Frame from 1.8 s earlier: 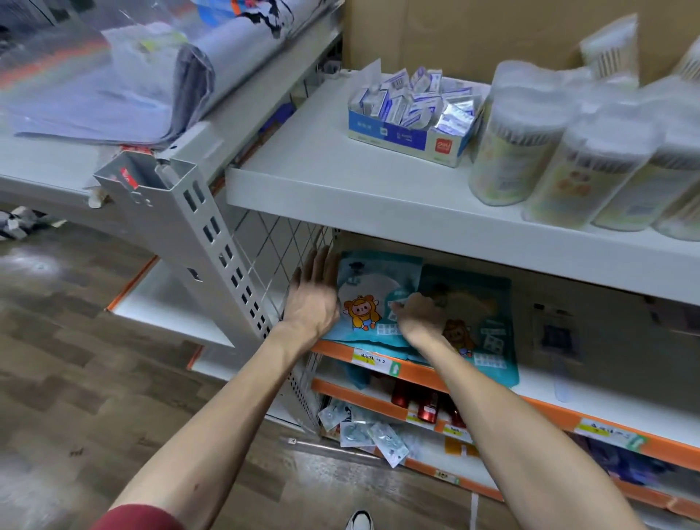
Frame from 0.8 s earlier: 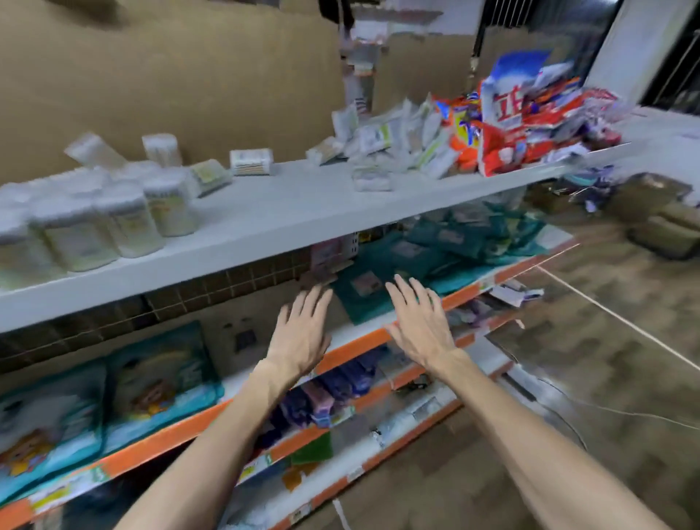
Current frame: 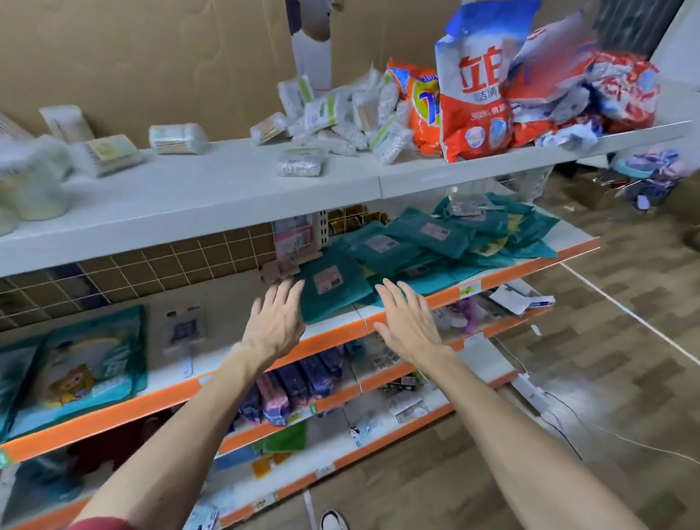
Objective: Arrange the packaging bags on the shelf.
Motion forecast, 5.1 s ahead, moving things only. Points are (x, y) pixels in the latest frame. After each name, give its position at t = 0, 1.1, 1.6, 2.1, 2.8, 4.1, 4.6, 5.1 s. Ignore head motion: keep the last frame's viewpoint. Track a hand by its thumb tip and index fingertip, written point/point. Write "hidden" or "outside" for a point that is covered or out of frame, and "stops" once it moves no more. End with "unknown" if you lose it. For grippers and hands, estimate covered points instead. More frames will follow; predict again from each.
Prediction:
small beige packaged hand mirror: (282, 269) (286, 266) (286, 269) (270, 313) (279, 307) (180, 342) (149, 346) (177, 329)
teal cartoon mirror bag: (328, 284) (328, 284) (328, 284) (328, 284) (324, 289) (313, 288) (279, 295) (274, 305)
left hand: (301, 322)/(299, 280) (315, 274)/(316, 268) (301, 276)/(306, 262) (292, 283)/(285, 279) (275, 318)/(283, 317) (172, 347)/(164, 348) (129, 349)/(116, 353) (162, 334)/(157, 330)
right hand: (377, 321)/(382, 283) (361, 307)/(350, 281) (369, 306)/(354, 283) (369, 296)/(352, 277) (339, 281)/(361, 265) (324, 282)/(334, 278) (281, 287)/(299, 282) (274, 297)/(286, 290)

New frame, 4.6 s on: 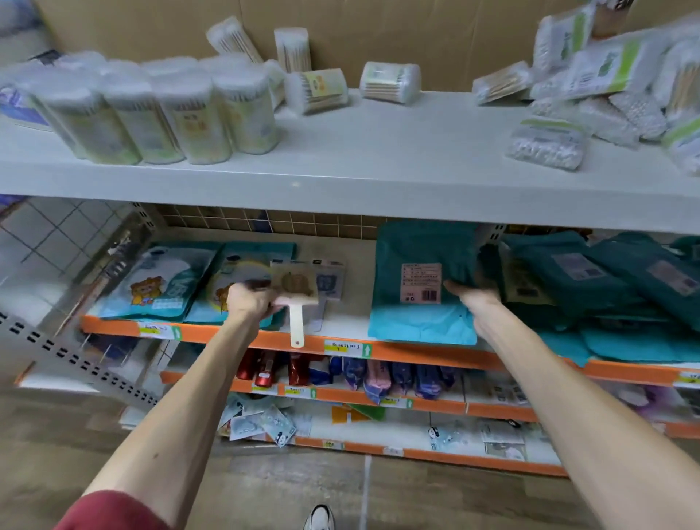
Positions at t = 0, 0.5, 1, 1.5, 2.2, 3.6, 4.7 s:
small beige packaged hand mirror: (295, 290) (318, 280) (323, 283) (325, 284) hidden (325, 283) (325, 283)
teal cartoon mirror bag: (424, 282) (415, 290) (413, 295) (416, 300) (362, 274) (271, 286) (291, 253)
left hand: (281, 289)/(270, 288) (307, 281)/(305, 276) (308, 276)/(306, 274) (307, 280)/(306, 281) (214, 290)/(213, 258) (170, 288)/(175, 264) (147, 296)/(152, 275)
right hand: (436, 281)/(455, 279) (424, 287)/(437, 282) (422, 292)/(430, 293) (427, 298)/(435, 297) (368, 277)/(379, 275) (264, 283)/(280, 285) (249, 215)/(258, 216)

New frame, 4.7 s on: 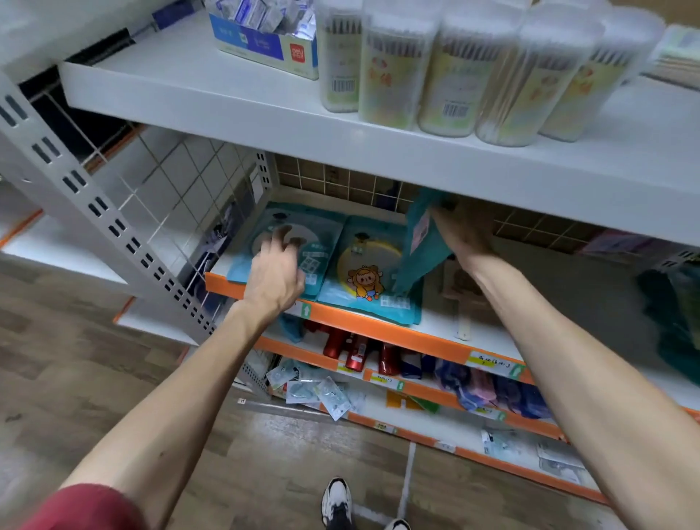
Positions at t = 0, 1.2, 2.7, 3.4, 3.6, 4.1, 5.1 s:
teal cartoon mirror bag: (423, 240) (389, 273) (354, 249) stops
left hand: (294, 271)/(297, 246) (307, 260)/(315, 232) outside outside outside outside outside
right hand: (434, 201)/(437, 201) (426, 270)/(426, 281) outside outside outside outside outside

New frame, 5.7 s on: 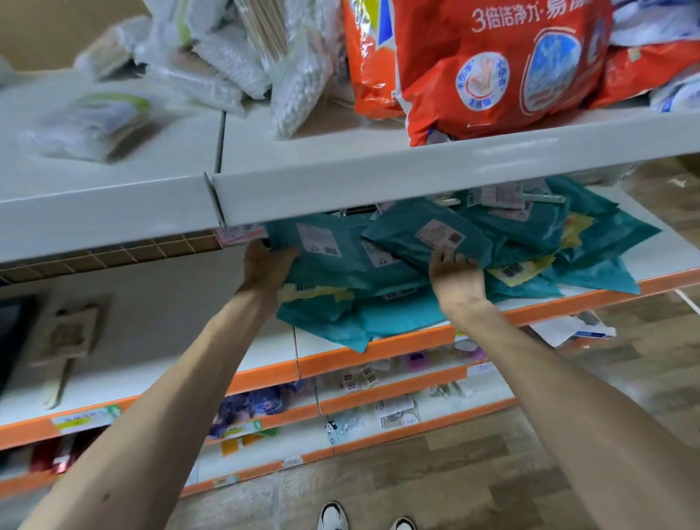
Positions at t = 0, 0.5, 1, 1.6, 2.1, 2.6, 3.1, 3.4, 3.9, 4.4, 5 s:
teal cartoon mirror bag: (323, 249) (321, 243) (333, 272) (314, 279) (294, 280) (170, 373) (3, 426) outside outside outside outside
teal cartoon mirror bag: (429, 233) (420, 231) (422, 256) (426, 274) (439, 287) (340, 372) (230, 374) (122, 362) outside outside (10, 358)
left hand: (300, 250)/(295, 240) (335, 262)/(329, 241) (330, 272)/(303, 277) (276, 278)/(269, 289) (246, 305)/(241, 300) (81, 439)/(60, 460) outside outside outside outside outside
right hand: (452, 301)/(449, 283) (451, 185)/(453, 192) (451, 256)/(462, 266) (451, 290)/(457, 291) (472, 318)/(473, 307) (367, 434)/(364, 429) (232, 447)/(233, 431) (92, 427)/(94, 415) outside outside outside

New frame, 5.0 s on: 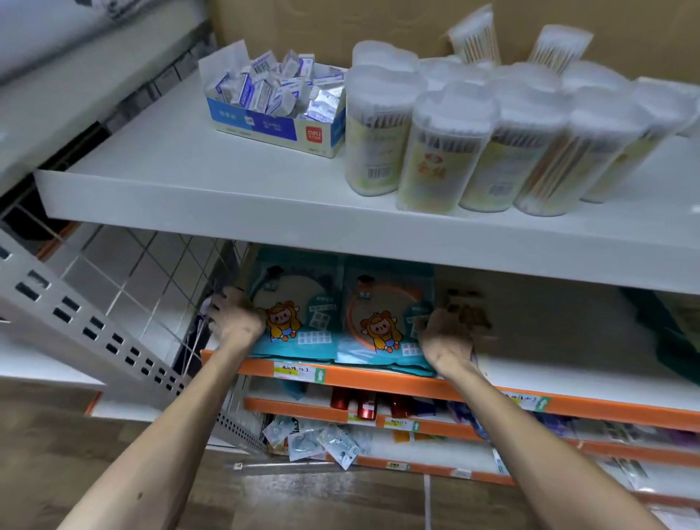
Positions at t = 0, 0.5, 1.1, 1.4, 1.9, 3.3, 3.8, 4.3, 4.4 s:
teal cartoon mirror bag: (385, 314) (374, 302) stops
yellow hand mirror package: outside outside outside outside outside outside outside (691, 313) outside
left hand: (255, 315)/(230, 298) (445, 326)/(452, 277) outside outside outside outside outside outside outside
right hand: (424, 313)/(433, 326) (521, 355)/(533, 322) outside outside outside outside outside outside outside

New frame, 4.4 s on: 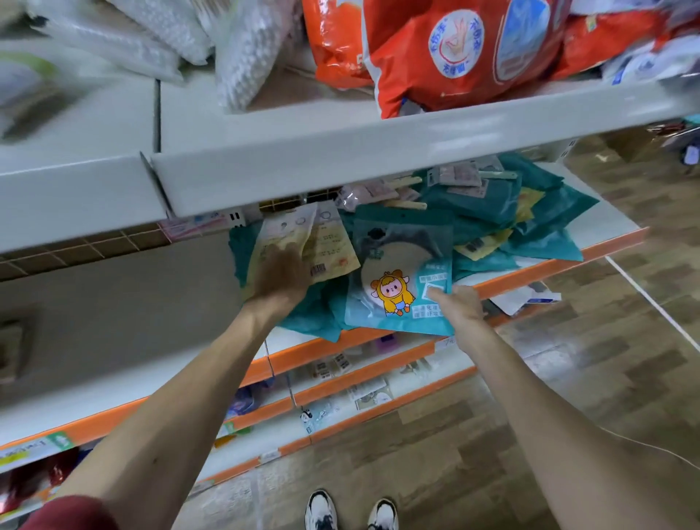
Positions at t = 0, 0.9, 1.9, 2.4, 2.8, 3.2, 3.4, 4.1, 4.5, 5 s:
teal cartoon mirror bag: (400, 270) (405, 257) (426, 263) (267, 414) (146, 413) (132, 325) (154, 316) (145, 320) (35, 341) outside
yellow hand mirror package: (282, 246) (311, 260) (258, 295) (83, 481) outside (18, 383) (56, 360) (63, 355) hidden hidden
left hand: (299, 254)/(293, 249) (294, 266)/(289, 268) (244, 295)/(238, 295) (42, 498)/(27, 505) outside outside (24, 355)/(11, 356) (11, 357)/(16, 358) outside outside
right hand: (428, 292)/(429, 299) (437, 261)/(440, 266) (474, 276)/(468, 279) (332, 415)/(324, 424) (224, 406)/(218, 417) (179, 326)/(187, 328) (195, 315)/(206, 305) (191, 312)/(203, 303) (105, 331)/(117, 324) outside

